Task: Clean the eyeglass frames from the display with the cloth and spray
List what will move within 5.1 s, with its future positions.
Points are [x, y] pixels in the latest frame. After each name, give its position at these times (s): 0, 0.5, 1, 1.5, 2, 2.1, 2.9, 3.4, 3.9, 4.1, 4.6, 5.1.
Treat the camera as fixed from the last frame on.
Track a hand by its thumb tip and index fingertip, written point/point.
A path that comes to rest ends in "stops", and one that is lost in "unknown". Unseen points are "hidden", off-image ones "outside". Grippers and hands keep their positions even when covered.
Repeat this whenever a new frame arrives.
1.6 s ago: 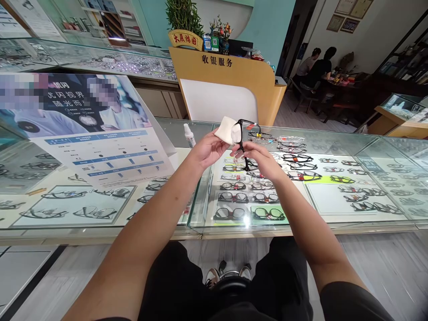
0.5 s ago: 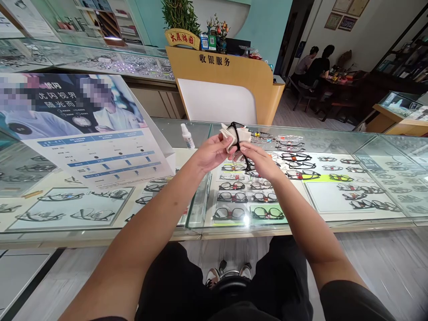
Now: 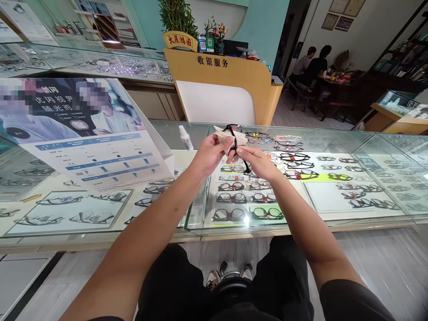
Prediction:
left hand: [237, 138]/[228, 143] [238, 140]/[228, 143] [239, 142]/[230, 149] [231, 134]/[229, 131] [238, 144]/[231, 148] [239, 146]/[232, 149] [238, 146]/[230, 142] [241, 146]/[229, 153] [234, 138]/[232, 138] [237, 140]/[235, 141] [239, 145]/[235, 139] [226, 122]/[237, 136]

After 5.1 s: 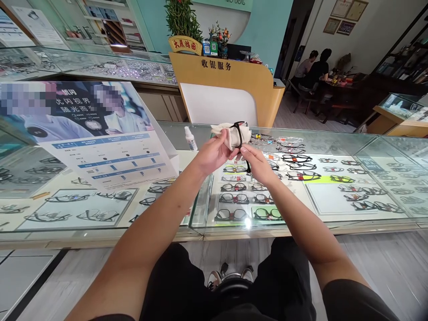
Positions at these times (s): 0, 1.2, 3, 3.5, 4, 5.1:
black-framed eyeglasses: [241, 146] [231, 160] [247, 145] [246, 146] [249, 144] [244, 145]
off-white cleaning cloth: [232, 135] [215, 172] [236, 156] [242, 160] stops
left hand: [231, 123]/[241, 137] [223, 172]/[219, 168] [236, 147]/[237, 149] [243, 153]/[244, 157] [248, 149]/[245, 155] [250, 151]/[246, 153]
right hand: [239, 146]/[232, 160] [240, 164]/[231, 164] [245, 143]/[245, 149] [246, 143]/[245, 149] [249, 141]/[246, 148] [244, 143]/[243, 149]

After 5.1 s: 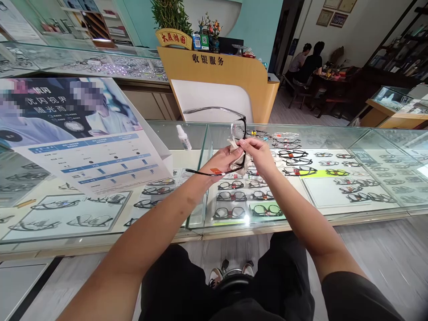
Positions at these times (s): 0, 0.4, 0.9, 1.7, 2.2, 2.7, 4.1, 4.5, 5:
black-framed eyeglasses: [239, 143] [241, 142] [238, 143] [240, 141] [242, 141] [240, 139] [238, 145] [248, 140] [240, 145]
off-white cleaning cloth: [239, 154] [240, 153] [236, 149] [235, 145] [238, 149] hidden [223, 140] [215, 139] [216, 150]
left hand: [245, 148]/[242, 151] [250, 164]/[246, 152] [247, 150]/[245, 152] [245, 147]/[244, 145] [249, 159]/[244, 153] unknown
right hand: [239, 140]/[238, 146] [242, 138]/[241, 147] [240, 139]/[238, 150] [242, 137]/[237, 145] [243, 137]/[242, 144] [242, 138]/[240, 141] [238, 145]/[237, 150] [249, 134]/[249, 139] [245, 142]/[237, 137]

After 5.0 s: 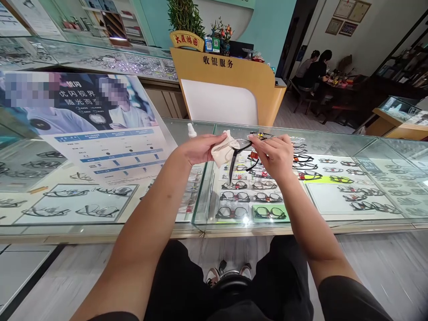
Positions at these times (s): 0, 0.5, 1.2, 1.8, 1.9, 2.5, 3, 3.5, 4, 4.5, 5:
black-framed eyeglasses: [249, 145] [245, 149] [253, 143] stops
off-white cleaning cloth: [225, 149] [228, 156] [240, 152] [241, 146] [241, 147] [245, 150] [247, 148] [243, 145] [246, 147] [243, 146] [247, 148]
left hand: [229, 134]/[232, 145] [238, 148]/[229, 155] [247, 145]/[244, 150] [240, 134]/[248, 139] [241, 134]/[248, 140] [250, 143]/[253, 154] [254, 153]/[253, 153] [250, 140]/[250, 148] [256, 157]/[256, 149] [251, 141]/[250, 149] [257, 153]/[254, 149]
right hand: [255, 143]/[247, 138] [250, 149]/[238, 148] [255, 139]/[248, 144] [255, 139]/[248, 141] [254, 139]/[249, 141] [256, 138]/[251, 141] [257, 137]/[252, 140] [254, 140]/[253, 150] [258, 138]/[251, 143] [253, 141]/[251, 150] [256, 138]/[250, 144]

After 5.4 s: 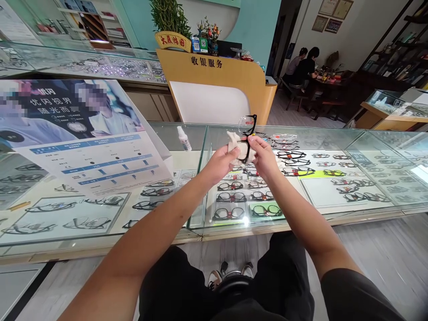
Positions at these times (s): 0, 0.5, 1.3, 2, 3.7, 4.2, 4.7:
black-framed eyeglasses: [246, 137] [242, 139] [241, 138] [244, 142] [239, 151] stops
off-white cleaning cloth: [239, 148] [234, 146] [234, 147] [232, 148] [228, 138] [227, 142] [228, 145]
left hand: [244, 146]/[244, 148] [239, 139]/[241, 145] [239, 140]/[238, 149] [234, 135]/[238, 149] [236, 141]/[231, 139] [236, 145]/[233, 147] [237, 152]/[233, 153]
right hand: [248, 136]/[243, 142] [245, 139]/[241, 145] [249, 141]/[241, 137] [249, 139]/[242, 140] [237, 148]/[237, 153] [238, 148]/[239, 155] [236, 152]/[238, 159]

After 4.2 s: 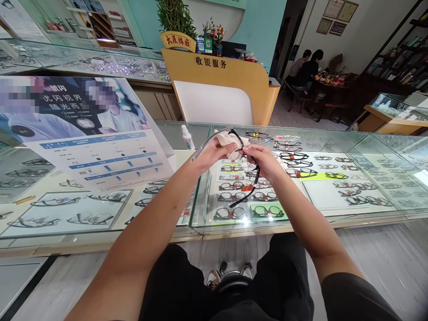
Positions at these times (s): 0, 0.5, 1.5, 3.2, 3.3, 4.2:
black-framed eyeglasses: [243, 152] [242, 154] [239, 154] [243, 153] [242, 153] [258, 133]
off-white cleaning cloth: [231, 142] [232, 145] [223, 140] [229, 143] [228, 143] [222, 156]
left hand: [240, 145]/[237, 147] [240, 152]/[236, 153] [236, 138]/[233, 143] [243, 150]/[235, 150] [244, 145]/[232, 153] [230, 162]/[224, 154]
right hand: [242, 148]/[242, 155] [240, 152]/[241, 159] [238, 151]/[242, 160] [241, 148]/[242, 157] [240, 148]/[241, 158] [261, 132]/[259, 135]

